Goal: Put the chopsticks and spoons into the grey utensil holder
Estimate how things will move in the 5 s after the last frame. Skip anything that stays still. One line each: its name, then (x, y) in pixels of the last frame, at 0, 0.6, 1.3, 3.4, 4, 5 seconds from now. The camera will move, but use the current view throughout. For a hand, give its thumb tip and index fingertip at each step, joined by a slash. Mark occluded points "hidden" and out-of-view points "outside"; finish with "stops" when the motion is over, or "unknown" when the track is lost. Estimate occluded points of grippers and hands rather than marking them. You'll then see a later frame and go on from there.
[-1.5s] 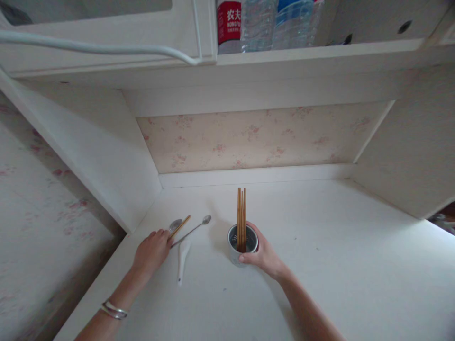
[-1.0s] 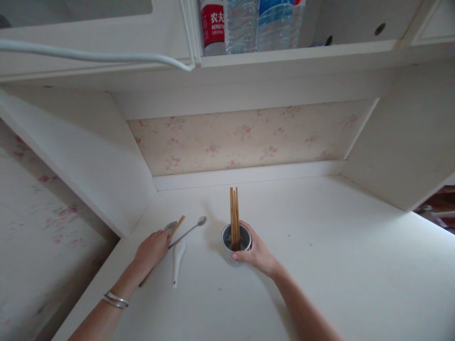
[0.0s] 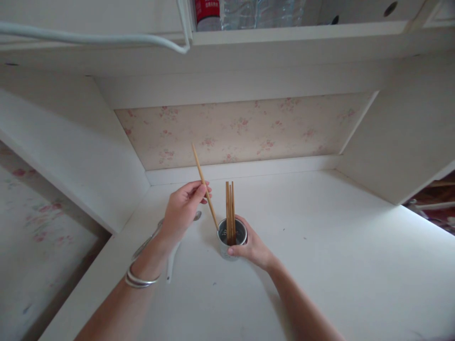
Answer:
grey perforated utensil holder: (232, 238) (233, 237) (231, 237) (220, 245) (229, 241) (230, 241)
wooden chopstick: (205, 188) (226, 211) (226, 213) hidden hidden hidden
wooden chopstick: (155, 245) (155, 245) (155, 245) (192, 201) (237, 213) (235, 212)
left hand: (207, 186)/(209, 185) (228, 213)/(232, 214) (231, 244)/(226, 219) (228, 247)/(229, 225) (231, 245)/(230, 222) (232, 244)/(229, 223)
right hand: (228, 253)/(230, 218) (228, 254)/(230, 216) (228, 254)/(228, 220) (207, 198)/(204, 192) (239, 209)/(240, 209) (235, 208)/(234, 211)

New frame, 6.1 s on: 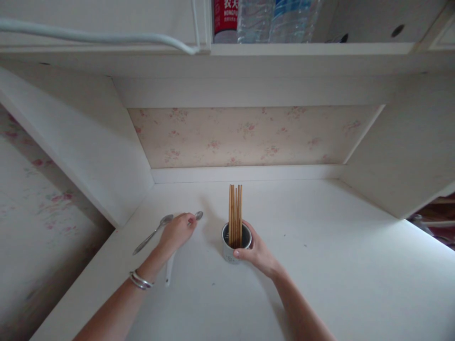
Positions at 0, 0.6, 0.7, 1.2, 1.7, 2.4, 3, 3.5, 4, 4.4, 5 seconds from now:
long thin metal spoon: (187, 224) (191, 198) (196, 190) (222, 213) (224, 222) stops
oval metal spoon: (154, 233) (154, 233) (154, 233) (154, 233) (154, 233) (154, 233) (151, 235) (176, 225) (213, 209) (253, 220) (246, 230)
left hand: (195, 222)/(196, 222) (191, 201)/(190, 202) (200, 191)/(199, 188) (222, 203)/(221, 206) (229, 223)/(224, 222) (233, 242)/(234, 225) (228, 239)/(234, 227) (231, 243)/(236, 229) unknown
right hand: (232, 253)/(235, 221) (234, 255)/(236, 220) (234, 256)/(236, 220) (234, 255)/(235, 220) (234, 256)/(234, 220) (261, 228)/(260, 213) (142, 240)/(150, 234) unknown

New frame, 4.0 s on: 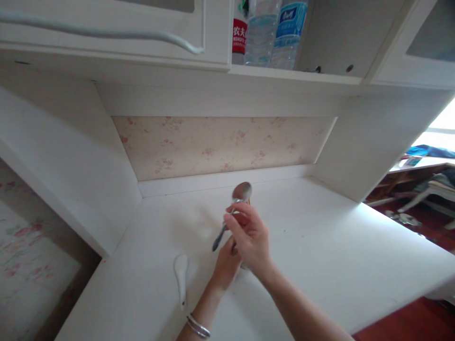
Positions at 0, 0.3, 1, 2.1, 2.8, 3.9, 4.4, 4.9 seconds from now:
grey perforated utensil holder: (252, 249) (253, 248) (255, 246) (260, 247) (259, 247) (257, 246) (267, 221) (300, 211)
long thin metal spoon: (237, 226) (237, 226) (237, 226) (237, 226) (237, 226) (237, 226) (261, 201) (303, 195)
oval metal spoon: (231, 215) (263, 221) (256, 231) (256, 231) (256, 231) (256, 231) (276, 215) hidden
white ceramic spoon: (181, 278) (181, 278) (181, 278) (177, 278) (226, 220) (252, 239) (264, 217) (300, 208)
bunch of wooden chopsticks: (247, 218) (247, 218) (247, 218) (247, 218) (247, 218) (247, 218) (274, 197) (320, 194)
right hand: (228, 218)/(229, 210) (264, 214)/(263, 211) (269, 232)/(277, 212) (255, 252)/(252, 226) (254, 253)/(252, 225) (252, 261)/(249, 231) (259, 230)/(265, 216) (287, 212)/(304, 210)

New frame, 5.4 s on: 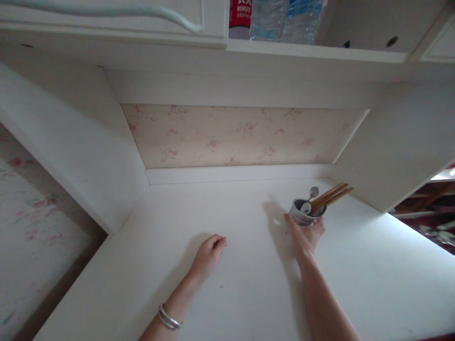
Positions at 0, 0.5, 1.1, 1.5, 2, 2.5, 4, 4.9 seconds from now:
left hand: (226, 238)/(226, 248) (226, 238)/(227, 248) (219, 231)/(221, 245) (221, 234)/(224, 247) stops

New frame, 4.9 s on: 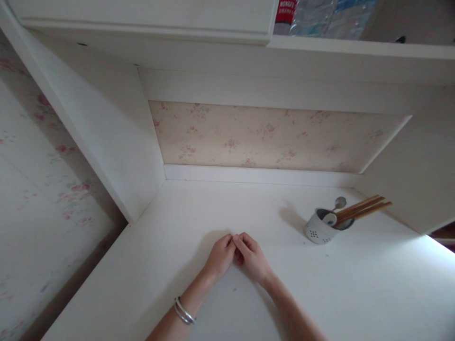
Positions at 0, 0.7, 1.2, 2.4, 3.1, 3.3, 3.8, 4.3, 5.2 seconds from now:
grey perforated utensil holder: (326, 225) (326, 225) (326, 225) (323, 222) (234, 258) (228, 270) (236, 271) (239, 269) (236, 272)
long thin metal spoon: (336, 207) (336, 207) (336, 207) (331, 206) (219, 222) (206, 232) (199, 241) (204, 240) hidden
oval metal spoon: hidden hidden hidden hidden (239, 222) (226, 228) (210, 230) (212, 230) (215, 230)
white ceramic spoon: (330, 219) (330, 219) (330, 219) (324, 218) (235, 233) (223, 236) (209, 239) (212, 234) (212, 232)
bunch of wooden chopsticks: (361, 209) (361, 209) (361, 209) (354, 209) (228, 213) (213, 223) (200, 234) (204, 226) (206, 227)
left hand: (237, 236)/(240, 249) (237, 236)/(239, 249) (241, 238)/(236, 253) (244, 241)/(237, 255) (204, 215)/(219, 213) (203, 216)/(226, 219) (196, 216)/(204, 217) (200, 216)/(209, 218) (211, 218)/(215, 219)
right hand: (235, 236)/(236, 249) (235, 236)/(237, 250) (298, 221)/(292, 230) (302, 219)/(323, 223) (235, 262)/(232, 244) (236, 262)/(224, 258) (245, 245)/(222, 259) (247, 242)/(222, 258) (245, 247)/(222, 262)

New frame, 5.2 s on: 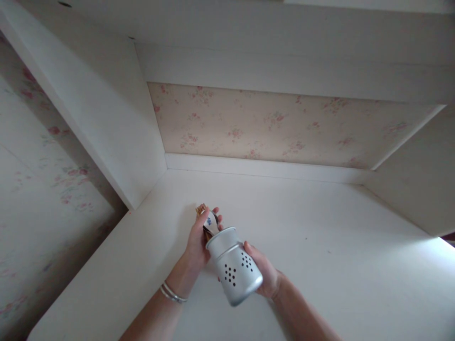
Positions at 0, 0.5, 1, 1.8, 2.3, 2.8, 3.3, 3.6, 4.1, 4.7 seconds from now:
grey perforated utensil holder: (234, 266) (234, 259) (232, 278) (232, 261) (234, 263) (236, 267) (249, 225) (249, 217) (234, 192) (223, 173)
oval metal spoon: (215, 221) (220, 213) hidden hidden (188, 191) stops
white ceramic spoon: (211, 224) (215, 213) (195, 193) (201, 190) stops
bunch of wooden chopsticks: (205, 218) (208, 211) (185, 210) (187, 192) stops
left hand: (210, 209)/(215, 210) (224, 219)/(228, 224) (198, 192)/(195, 194) (202, 184)/(195, 184) unknown
right hand: (244, 241)/(220, 253) (244, 238)/(224, 249) (240, 262)/(218, 266) (240, 263)/(220, 257) (241, 263)/(222, 258) (243, 263)/(222, 256) (253, 227)/(246, 216) (251, 219)/(250, 212) unknown

